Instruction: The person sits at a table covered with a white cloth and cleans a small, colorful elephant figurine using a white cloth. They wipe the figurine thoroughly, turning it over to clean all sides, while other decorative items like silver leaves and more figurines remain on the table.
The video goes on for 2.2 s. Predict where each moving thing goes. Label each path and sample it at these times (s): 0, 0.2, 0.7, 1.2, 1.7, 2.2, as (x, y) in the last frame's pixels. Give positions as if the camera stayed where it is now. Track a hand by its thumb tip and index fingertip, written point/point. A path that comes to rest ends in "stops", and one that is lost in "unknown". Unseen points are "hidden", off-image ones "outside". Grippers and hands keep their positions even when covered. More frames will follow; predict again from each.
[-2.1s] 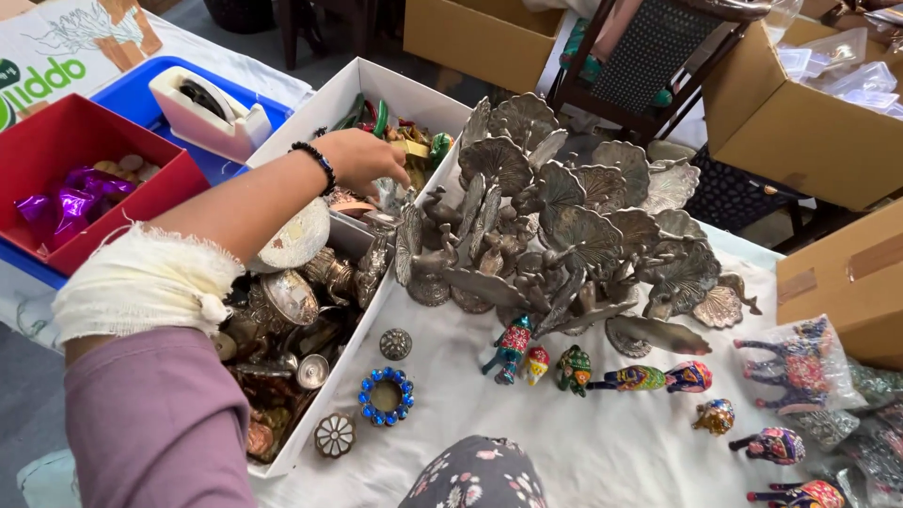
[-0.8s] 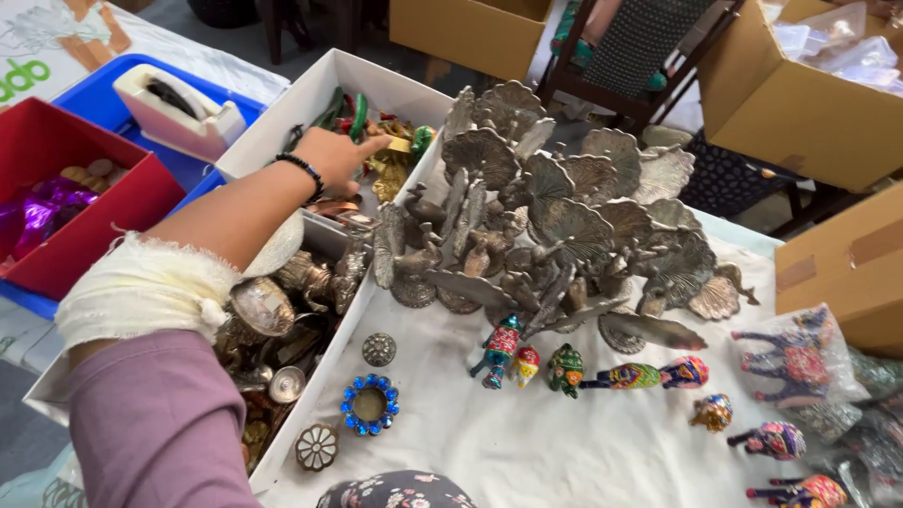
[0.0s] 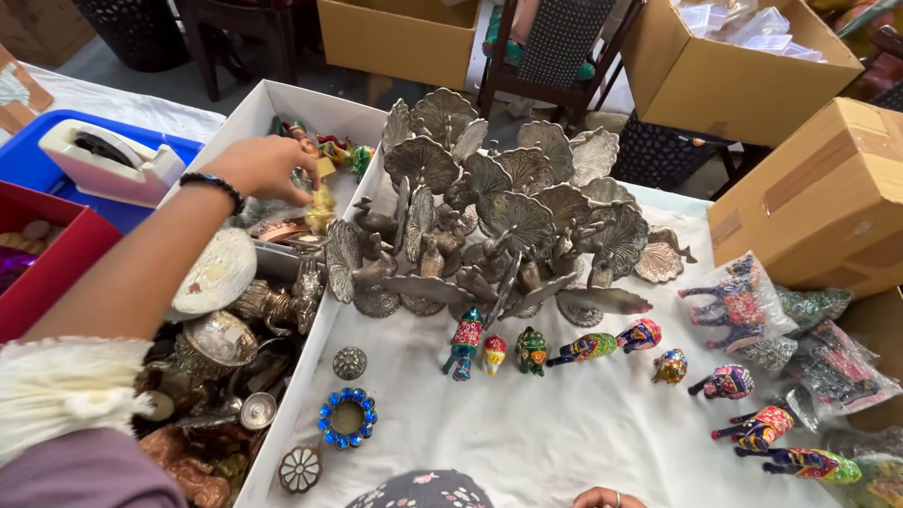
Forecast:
small white wiping cloth: hidden hidden outside (781, 496) hidden hidden
silver-white animal figurine: (254, 212) (229, 193) (568, 324) (736, 368) (716, 310) (701, 315)
gold figurine with flat base: (320, 195) (314, 222) (314, 222) (314, 222) (314, 222) (291, 207)
left hand: (307, 205)/(315, 188) (277, 189)/(285, 167) (611, 326)/(610, 299) (749, 364)/(734, 320) (374, 165)/(360, 125) (343, 227)/(335, 226)

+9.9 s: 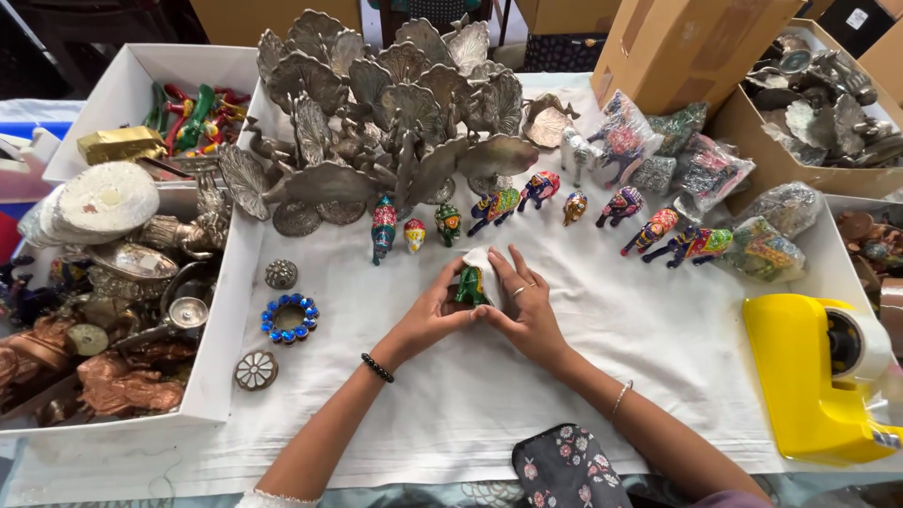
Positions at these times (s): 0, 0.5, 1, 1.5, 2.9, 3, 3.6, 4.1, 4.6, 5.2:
green painted elephant figurine: (470, 286) (481, 288) (491, 290) (501, 292) (488, 286) (496, 284) (460, 285) (499, 280) (495, 295) (490, 293)
small white wiping cloth: (484, 271) (470, 293) (476, 308) (521, 278) (501, 278) (507, 277) (493, 292) (511, 266) (528, 256) (555, 258)
left hand: (473, 313)/(470, 256) (471, 325)/(470, 288) (490, 325)/(467, 265) (476, 304)/(466, 274) (481, 299)/(484, 302) (482, 303)/(485, 298) (462, 300)/(464, 275) (471, 296)/(476, 288) (470, 293)/(475, 286) (467, 288)/(466, 286)
right hand: (482, 309)/(492, 254) (473, 319)/(462, 297) (481, 293)/(489, 286) (530, 248)/(533, 286) (484, 315)/(486, 257) (487, 309)/(492, 252) (501, 307)/(491, 269) (508, 276)/(504, 274) (550, 250)/(509, 263) (614, 241)/(585, 234)

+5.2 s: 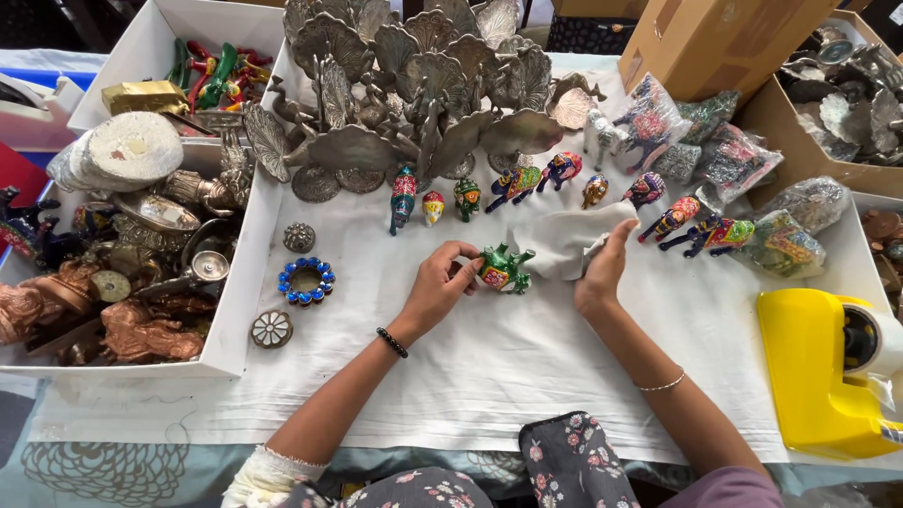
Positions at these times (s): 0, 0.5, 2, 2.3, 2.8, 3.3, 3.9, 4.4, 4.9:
green painted elephant figurine: (502, 270) (459, 271) (523, 278) (514, 282) (515, 276) (501, 283) (507, 282) (503, 372) (511, 392)
small white wiping cloth: (569, 240) (501, 282) (499, 290) (503, 291) (523, 271) (513, 276) (522, 288) (523, 304) (554, 257)
left hand: (479, 263)/(478, 261) (475, 265)/(475, 263) (498, 292)/(481, 300) (498, 298)/(490, 294) (502, 313)/(513, 262) (502, 313)/(493, 247) (502, 312)/(502, 253) (503, 321)/(513, 265) (510, 369)/(536, 329)
right hand: (633, 225)/(601, 217) (511, 320)/(488, 273) (550, 236)/(509, 238) (518, 256)/(495, 247) (503, 288)/(498, 243) (504, 276)/(492, 244) (529, 254)/(508, 265) (516, 273)/(518, 274) (585, 208)/(559, 221)

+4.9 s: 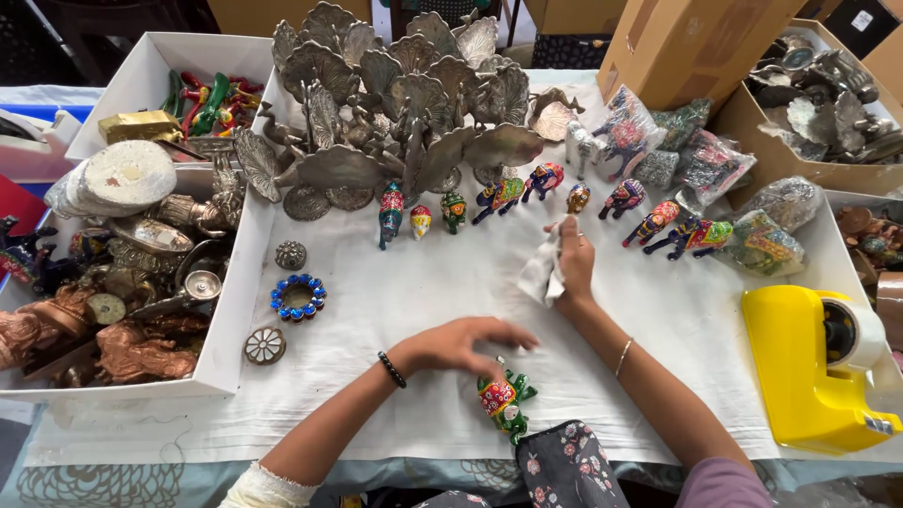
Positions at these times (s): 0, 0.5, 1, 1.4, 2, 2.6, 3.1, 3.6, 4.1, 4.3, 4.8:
green painted elephant figurine: (504, 401) (493, 279) (495, 273) (496, 269) (466, 259) (470, 278) (475, 296) (485, 309) (486, 302) hidden hidden
small white wiping cloth: (543, 268) (575, 231) (484, 283) (499, 281) (473, 291) (468, 279) (483, 283) (486, 276) (491, 264) (474, 275) (464, 261)
left hand: (502, 378)/(526, 338) (479, 290)/(501, 279) (459, 269)/(487, 273) (478, 278)/(505, 288) (442, 254)/(480, 268) (455, 255)/(492, 266) (464, 270)/(493, 289) (478, 287)/(496, 273) (470, 278)/(490, 271) (459, 284)/(485, 280) (454, 272)/(480, 285)
right hand: (571, 220)/(547, 233) (628, 227)/(602, 198) (472, 318)/(454, 284) (494, 286)/(489, 247) (483, 305)/(460, 285) (473, 309)/(462, 262) (478, 293)/(469, 258) (498, 272)/(476, 242) (497, 278)/(490, 238) (456, 332)/(446, 293) (468, 305)/(451, 278)

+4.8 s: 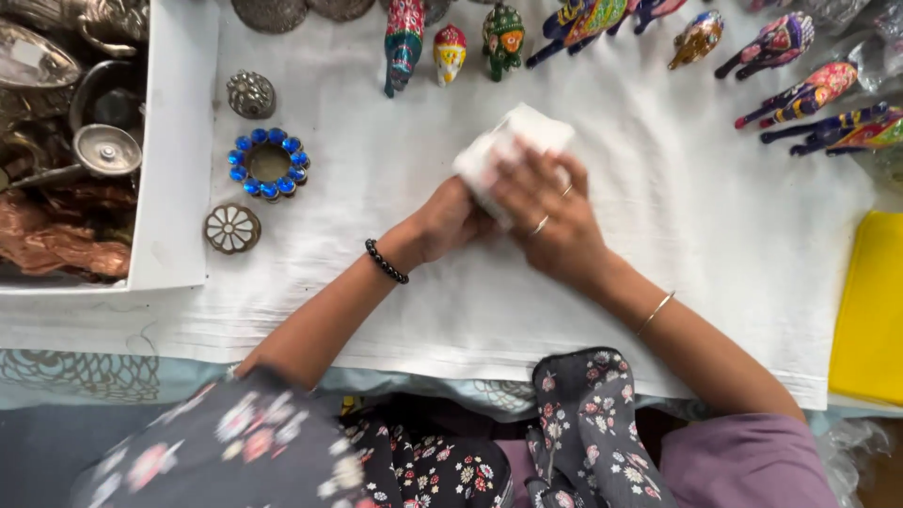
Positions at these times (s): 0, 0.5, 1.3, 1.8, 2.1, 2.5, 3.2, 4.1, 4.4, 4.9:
small white wiping cloth: (508, 155) (495, 189) (506, 192) (508, 175) (508, 180) (511, 171) (508, 179) (517, 214) (490, 217) (520, 194)
left hand: (486, 163)/(519, 180) (488, 198)/(515, 202) (491, 187)/(515, 182) (485, 164)/(516, 165) (493, 182)/(519, 174) (489, 180)/(512, 187) (481, 179)/(512, 179) (494, 194)/(517, 188) (497, 199)/(522, 183) (512, 220)/(529, 199)
right hand: (506, 215)/(488, 179) (494, 238)/(482, 198) (514, 213)/(518, 145) (522, 212)/(516, 153) (511, 220)/(502, 164) (508, 231)/(507, 169) (503, 248)/(490, 210) (525, 207)/(509, 157) (486, 239)/(476, 190) (509, 225)/(496, 176)

